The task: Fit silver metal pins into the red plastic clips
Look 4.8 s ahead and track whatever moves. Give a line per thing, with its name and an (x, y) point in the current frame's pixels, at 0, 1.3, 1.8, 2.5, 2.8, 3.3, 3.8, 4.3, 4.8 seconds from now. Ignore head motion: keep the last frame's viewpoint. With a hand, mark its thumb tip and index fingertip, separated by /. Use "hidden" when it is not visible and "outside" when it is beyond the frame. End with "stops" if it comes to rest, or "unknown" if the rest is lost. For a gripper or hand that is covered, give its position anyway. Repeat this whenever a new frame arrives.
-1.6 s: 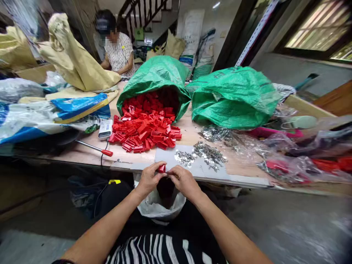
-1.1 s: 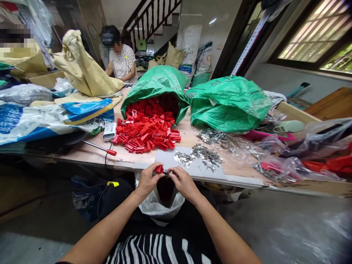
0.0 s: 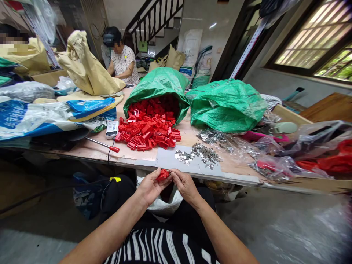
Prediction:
red plastic clip: hidden hidden (163, 172) (168, 184) (167, 185) (166, 183) (165, 175) stops
small yellow-handled metal tool: hidden hidden (170, 179) (224, 171) (223, 169) (223, 167) (188, 172) (177, 176) (181, 174)
left hand: (160, 167)/(164, 169) (161, 181)/(161, 179) (162, 174)/(160, 169) (169, 183)/(168, 181) (168, 183)/(168, 182) (168, 183)/(166, 179) (170, 180)/(168, 172) stops
right hand: (172, 174)/(165, 171) (170, 153)/(168, 147) (168, 184)/(162, 180) (219, 169)/(217, 167) (215, 166)/(212, 164) (219, 165)/(219, 166) (183, 171)/(183, 172) (173, 176)/(171, 177) (175, 173)/(174, 175)

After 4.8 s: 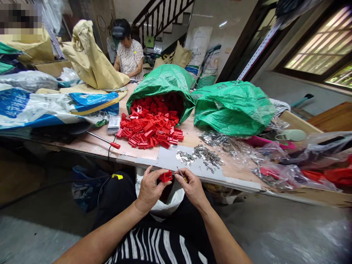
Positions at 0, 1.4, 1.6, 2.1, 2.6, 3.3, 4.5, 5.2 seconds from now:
red plastic clip: (166, 177) (166, 173) (166, 174) (168, 174) (167, 177) (167, 177) (169, 181) (170, 183)
left hand: (170, 181)/(169, 172) (170, 178)/(169, 167) (171, 179)/(170, 166) (171, 179)/(171, 167) (171, 181)/(171, 171) (171, 181)/(171, 171) (174, 185)/(173, 174) (174, 188)/(174, 178)
right hand: (176, 174)/(175, 175) (173, 179)/(169, 174) (172, 179)/(170, 179) (175, 177)/(173, 177) (174, 179)/(173, 178) (176, 180)/(172, 178) (174, 179)/(178, 179) (175, 181)/(177, 179)

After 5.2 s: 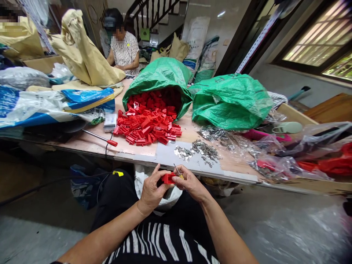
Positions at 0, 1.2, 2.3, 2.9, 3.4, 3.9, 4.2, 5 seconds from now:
red plastic clip: (168, 179) (161, 170) (161, 168) (162, 165) stops
small yellow-handled metal tool: (178, 172) hidden (187, 156) (184, 156) (181, 157) (175, 163) (176, 165) (176, 167)
left hand: (173, 183)/(172, 174) (165, 174)/(162, 167) (166, 171)/(162, 167) (163, 166)/(162, 157) stops
right hand: (173, 177)/(176, 174) (183, 157)/(182, 157) (183, 154)/(184, 156) unknown

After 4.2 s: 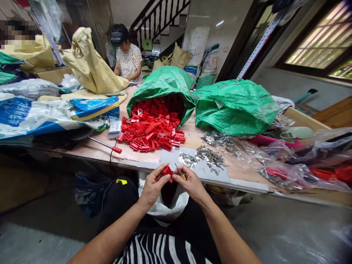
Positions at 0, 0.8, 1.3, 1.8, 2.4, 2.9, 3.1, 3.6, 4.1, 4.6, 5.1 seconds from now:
red plastic clip: (168, 173) (168, 174) (168, 174) (169, 175) (166, 168) (165, 165) (165, 165) (166, 165) (162, 171) (167, 179) (166, 186)
small yellow-handled metal tool: (181, 173) (181, 175) (179, 182) (180, 181) (179, 169) (175, 169) (175, 170) (175, 172) (176, 175) hidden hidden
left hand: (170, 176)/(169, 164) (168, 174)/(168, 164) (169, 174)/(170, 164) (169, 173)/(170, 165) (172, 174)/(168, 163) (169, 170)/(171, 159) (170, 170)/(171, 160) (168, 170)/(171, 161) (169, 174)/(166, 167) (164, 173)/(168, 174) (166, 181)/(166, 183)
right hand: (173, 174)/(175, 175) (175, 177)/(176, 177) (175, 183)/(170, 181) (175, 183)/(172, 180) (176, 171)/(175, 170) (175, 171)/(171, 169) (174, 171)/(171, 170) (173, 171)/(169, 171) (177, 177)/(174, 172) (175, 184)/(170, 174) (179, 186)/(172, 181)

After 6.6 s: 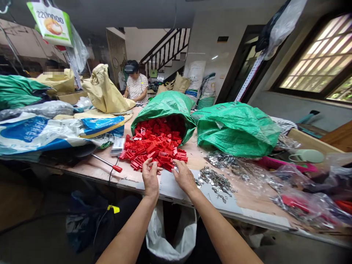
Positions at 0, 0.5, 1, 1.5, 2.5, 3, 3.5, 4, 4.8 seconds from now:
red plastic clip: hidden hidden (172, 181) (167, 175) (171, 176) (171, 179) (172, 180) (172, 180) (173, 186)
small yellow-handled metal tool: hidden hidden (186, 177) (193, 179) (206, 182) (183, 181) (184, 181) (183, 181) (186, 185)
left hand: (155, 162)/(152, 160) (155, 156)/(154, 159) (171, 176)/(173, 172) (166, 175)/(165, 168) (173, 181)/(172, 171) (175, 183)/(174, 174) (175, 184)/(175, 175) (175, 184)/(174, 174) (175, 190)/(175, 179)
right hand: (174, 169)/(172, 161) (171, 158)/(169, 158) (183, 177)/(181, 173) (205, 183)/(204, 183) (200, 179)/(200, 180) (179, 180)/(177, 180) (180, 181)/(178, 181) (179, 181)/(176, 181) (180, 185)/(181, 188)

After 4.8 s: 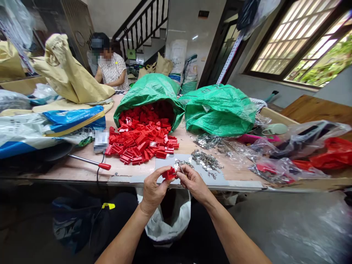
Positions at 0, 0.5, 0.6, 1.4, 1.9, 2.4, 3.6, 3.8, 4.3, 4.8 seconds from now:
red plastic clip: (169, 175) (169, 184) (169, 185) (170, 187) (169, 187) (173, 198) (166, 195) stops
small yellow-handled metal tool: (182, 171) (182, 180) (182, 181) (183, 183) (183, 184) (184, 189) hidden hidden hidden hidden
left hand: (172, 178)/(171, 168) (172, 187)/(174, 177) (171, 188)/(173, 178) (172, 190)/(174, 180) (173, 191)/(172, 180) (177, 202)/(176, 190) (169, 198)/(163, 187) stops
right hand: (177, 172)/(178, 174) (176, 181)/(177, 185) (176, 182)/(177, 186) (177, 184)/(178, 188) (176, 186)/(180, 189) (177, 196)/(182, 193) (191, 173)/(190, 173) (188, 172)/(189, 173) (189, 172)/(189, 172) (187, 170)/(186, 171)

